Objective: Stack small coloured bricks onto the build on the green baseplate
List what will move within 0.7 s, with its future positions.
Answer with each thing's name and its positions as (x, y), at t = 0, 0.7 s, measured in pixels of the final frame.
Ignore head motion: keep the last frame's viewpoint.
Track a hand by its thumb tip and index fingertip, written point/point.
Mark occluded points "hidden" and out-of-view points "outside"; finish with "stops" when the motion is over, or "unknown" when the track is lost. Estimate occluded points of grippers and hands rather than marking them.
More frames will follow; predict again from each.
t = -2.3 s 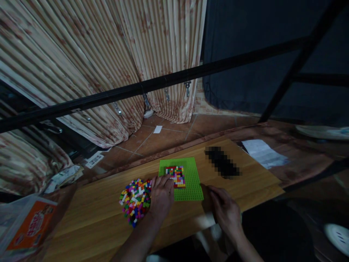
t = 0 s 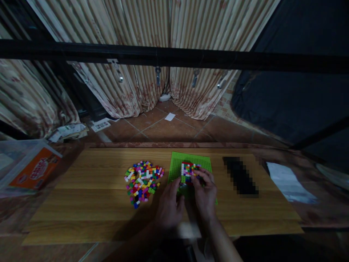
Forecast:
right hand: (195, 175)/(193, 173) (218, 177)/(215, 172)

